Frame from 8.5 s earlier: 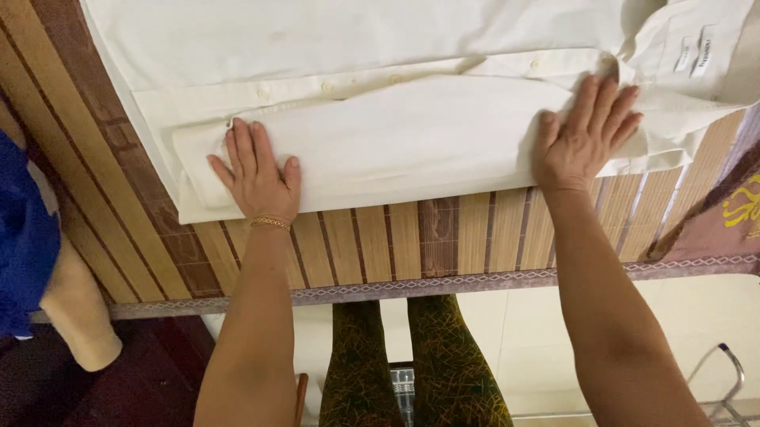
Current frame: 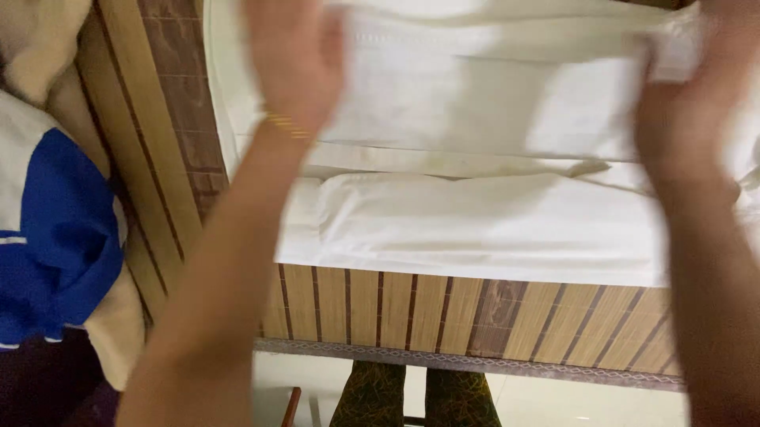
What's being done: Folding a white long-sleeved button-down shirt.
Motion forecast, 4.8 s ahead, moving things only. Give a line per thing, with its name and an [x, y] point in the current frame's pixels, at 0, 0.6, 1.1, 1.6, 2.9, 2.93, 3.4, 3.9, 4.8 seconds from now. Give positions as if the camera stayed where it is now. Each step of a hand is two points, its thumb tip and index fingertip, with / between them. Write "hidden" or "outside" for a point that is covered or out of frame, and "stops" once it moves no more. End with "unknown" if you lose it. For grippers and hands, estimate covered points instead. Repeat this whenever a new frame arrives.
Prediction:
white long-sleeved button-down shirt: [475, 142] [505, 139] [498, 134] [570, 165] [526, 174] [522, 172] [504, 139] [518, 142] [532, 155]
left hand: [342, 19]/outside [279, 5]/outside [359, 66]/[316, 4] unknown

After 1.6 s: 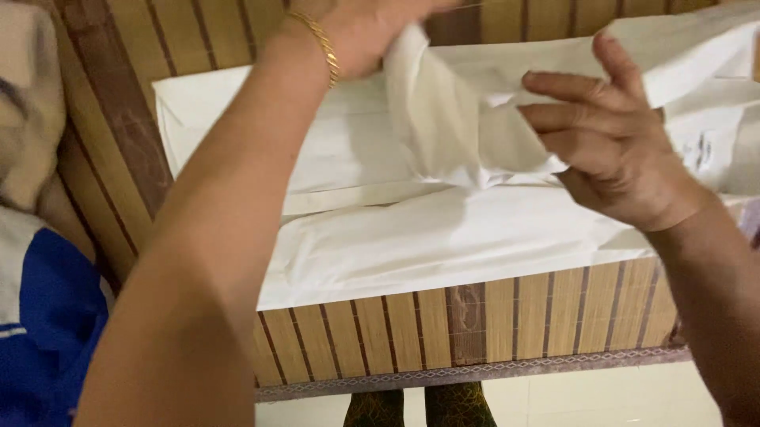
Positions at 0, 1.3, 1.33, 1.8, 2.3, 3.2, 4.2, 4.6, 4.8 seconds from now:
white long-sleeved button-down shirt: [457, 172] [459, 183] [457, 182] [436, 156] [447, 157] [449, 167] [437, 171] [454, 174] [454, 174]
right hand: [561, 121]/[534, 139] [673, 155]/[656, 160] [700, 118]/[680, 128] unknown

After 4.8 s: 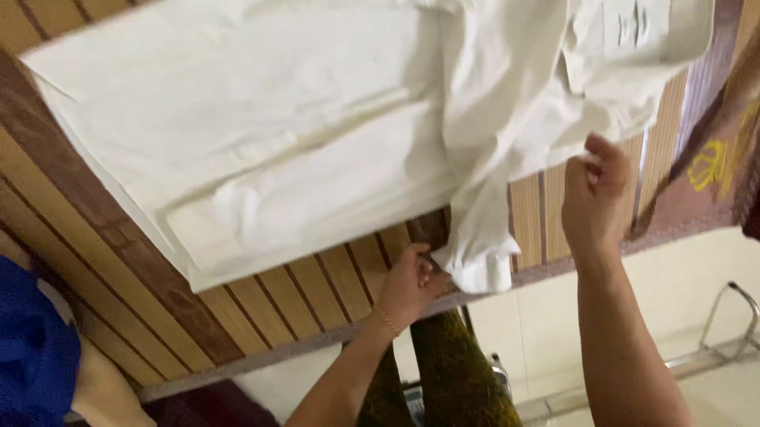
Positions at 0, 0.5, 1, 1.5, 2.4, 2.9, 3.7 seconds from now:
white long-sleeved button-down shirt: [374, 101] [399, 128] [406, 140] [402, 145] [385, 170] [381, 194] [391, 218]
left hand: [450, 275]/[427, 250] [455, 316]/[450, 293] [475, 367]/[472, 351] [484, 353]/[478, 346] [465, 374]/[465, 366] [438, 368]/[437, 355] [438, 382]/[446, 371]
right hand: [569, 168]/[582, 146] [470, 283]/[467, 251] [493, 270]/[479, 252] [517, 253]/[479, 251] [537, 166]/[523, 151] [483, 318]/[485, 297] [480, 301]/[466, 289]

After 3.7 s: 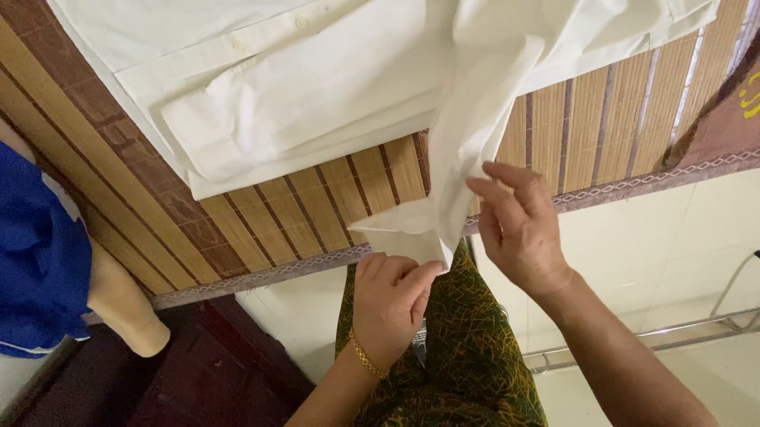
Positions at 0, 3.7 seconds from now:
white long-sleeved button-down shirt: [380, 42] outside
left hand: [430, 279]/[439, 267] [457, 291]/[452, 270]

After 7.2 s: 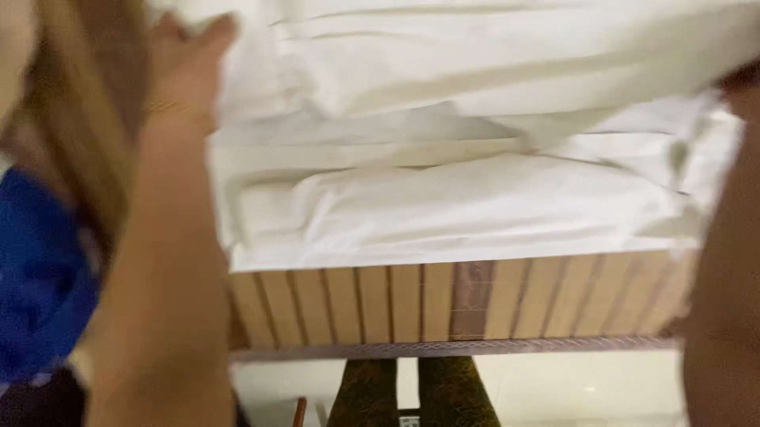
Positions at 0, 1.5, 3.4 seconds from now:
white long-sleeved button-down shirt: [457, 125] [470, 151] [458, 141]
left hand: [228, 20]/[196, 7] [240, 106]/[224, 110] [303, 82]/[272, 46]
right hand: [755, 20]/[743, 30] [726, 33]/[741, 55] [687, 98]/[713, 78]

